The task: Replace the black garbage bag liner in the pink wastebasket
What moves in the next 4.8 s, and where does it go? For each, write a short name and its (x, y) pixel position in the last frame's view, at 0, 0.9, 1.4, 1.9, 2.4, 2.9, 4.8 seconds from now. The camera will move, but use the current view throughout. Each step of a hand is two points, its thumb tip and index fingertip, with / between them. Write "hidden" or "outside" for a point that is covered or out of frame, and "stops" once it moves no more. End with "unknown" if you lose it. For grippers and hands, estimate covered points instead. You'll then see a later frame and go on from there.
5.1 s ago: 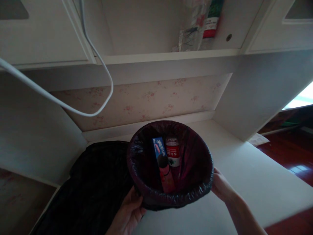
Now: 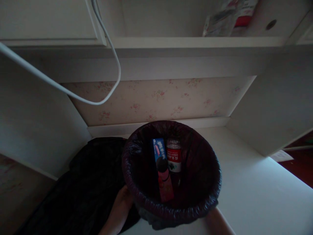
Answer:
black garbage bag with trash: (171, 174) (173, 182) (167, 177) (164, 170) (159, 168) (160, 168) (170, 166)

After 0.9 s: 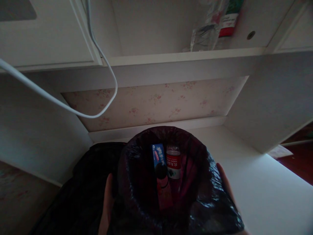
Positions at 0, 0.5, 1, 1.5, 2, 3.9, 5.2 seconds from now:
black garbage bag with trash: (171, 183) (164, 179) (162, 172) (157, 171) (157, 170) (163, 169) (165, 170)
right hand: (211, 189)/(217, 167) (204, 154)/(200, 136) (183, 129)/(181, 121) (183, 129)/(181, 126) (185, 121)/(186, 112) (265, 138)/(271, 143) (191, 150)/(187, 146)

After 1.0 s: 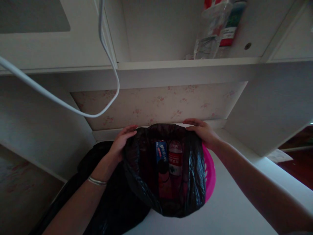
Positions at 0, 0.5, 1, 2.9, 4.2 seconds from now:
black garbage bag with trash: (164, 170) (160, 168) (161, 167) (169, 162) (169, 165)
left hand: (138, 131)/(136, 126) (133, 128)/(127, 122) (130, 127)/(124, 123) (89, 137)/(78, 136) (141, 150)/(140, 150)
right hand: (185, 129)/(183, 122) (185, 130)/(183, 127) (187, 122)/(188, 114) (260, 138)/(265, 142) (193, 148)/(189, 145)

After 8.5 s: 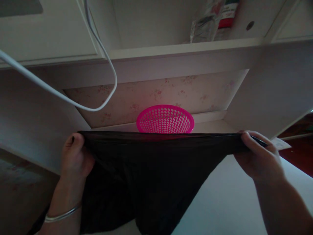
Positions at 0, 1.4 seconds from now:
black garbage bag with trash: (161, 174) (163, 189)
left hand: (80, 132)/(85, 135) (120, 156)/(122, 152)
right hand: (241, 133)/(242, 132) (208, 160)/(199, 156)

